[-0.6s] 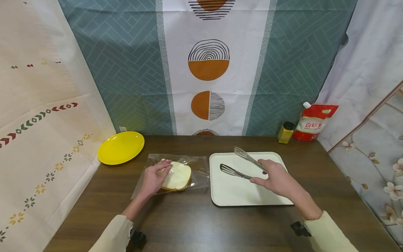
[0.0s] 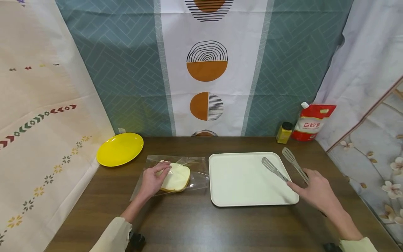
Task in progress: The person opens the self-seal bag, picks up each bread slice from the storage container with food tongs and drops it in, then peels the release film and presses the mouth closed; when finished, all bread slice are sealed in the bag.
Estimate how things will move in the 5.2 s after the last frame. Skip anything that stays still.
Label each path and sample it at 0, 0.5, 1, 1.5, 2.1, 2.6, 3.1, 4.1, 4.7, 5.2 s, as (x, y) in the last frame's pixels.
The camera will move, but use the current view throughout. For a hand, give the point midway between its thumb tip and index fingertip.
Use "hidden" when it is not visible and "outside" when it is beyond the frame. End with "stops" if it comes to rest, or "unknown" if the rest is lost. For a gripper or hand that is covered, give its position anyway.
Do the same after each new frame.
metal food tongs: (301, 182) (319, 189) (323, 191) (322, 192) stops
left hand: (169, 168) (167, 168) (164, 168) (166, 168) (166, 167) (167, 168) (169, 168) (169, 168) (170, 168) (182, 151)
right hand: (295, 177) (316, 183) (321, 187) (320, 190) (317, 191) (293, 185) (211, 218) (191, 191) (189, 188) (189, 192)

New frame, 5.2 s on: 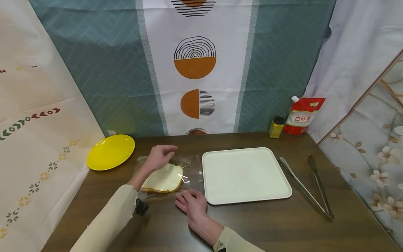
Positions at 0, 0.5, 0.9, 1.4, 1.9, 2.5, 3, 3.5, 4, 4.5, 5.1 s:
clear self-seal bag with bread slices: (166, 177) (167, 177) (167, 177) (167, 177) (166, 179) (179, 181) (191, 172) (202, 189) (211, 200) (215, 203) (216, 204)
thin release film strip: hidden hidden hidden hidden hidden hidden (190, 134) (200, 151) (207, 165) (212, 166) (214, 168)
left hand: (173, 151) (185, 157) (183, 159) (179, 155) (167, 149) (155, 155) (152, 155) (160, 173) (169, 186) (175, 185) (178, 183)
right hand: (182, 192) (185, 192) (186, 192) (185, 191) (189, 183) (205, 171) (225, 151) (235, 163) (244, 176) (249, 178) (252, 178)

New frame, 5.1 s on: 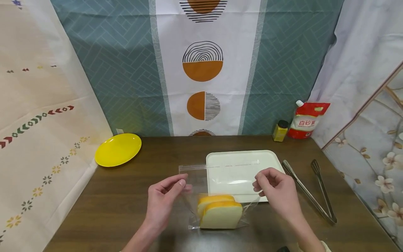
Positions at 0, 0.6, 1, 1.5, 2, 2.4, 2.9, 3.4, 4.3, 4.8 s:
thin release film strip: (219, 166) hidden hidden hidden hidden (216, 171) (218, 169) (232, 162) (267, 154) (294, 152)
left hand: (184, 179) (185, 181) (185, 181) (190, 184) (197, 188) (200, 189) (197, 184) (189, 182) (191, 178) (190, 177)
right hand: (255, 177) (188, 180) (182, 175) (186, 179) (197, 184) (202, 182) (220, 163) (243, 151) (295, 137) (328, 136)

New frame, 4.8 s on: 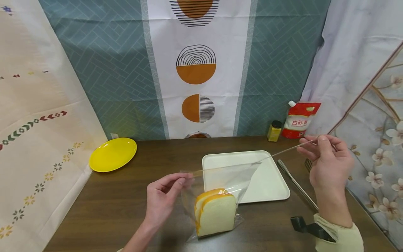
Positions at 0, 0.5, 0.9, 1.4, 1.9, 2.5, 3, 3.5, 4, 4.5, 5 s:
thin release film strip: (285, 150) (292, 152) (301, 166) (288, 197) (273, 210) (269, 214) stops
left hand: (185, 179) (183, 178) (182, 178) (182, 178) (181, 178) (181, 178) (183, 179) (180, 180) (177, 175) stops
right hand: (317, 135) (338, 136) (341, 144) (320, 181) (304, 199) (298, 200) (277, 197) (237, 164) (246, 171) (249, 171) (250, 173)

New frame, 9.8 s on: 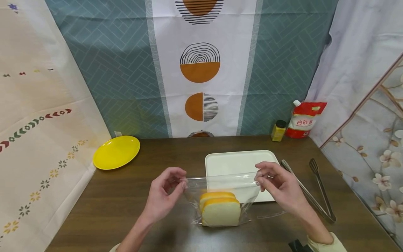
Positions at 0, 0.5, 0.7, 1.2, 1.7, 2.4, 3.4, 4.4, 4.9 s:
clear self-seal bag with bread slices: (220, 201) (221, 202) (221, 202) (220, 209) (218, 210) (215, 208) (213, 207) (211, 207) (206, 205)
left hand: (185, 181) (190, 185) (191, 187) (190, 190) (188, 191) (182, 191) (178, 190) (174, 189) (167, 190)
right hand: (255, 176) (251, 177) (231, 178) (198, 194) (205, 196) (219, 193) (236, 190) (248, 191) (244, 192)

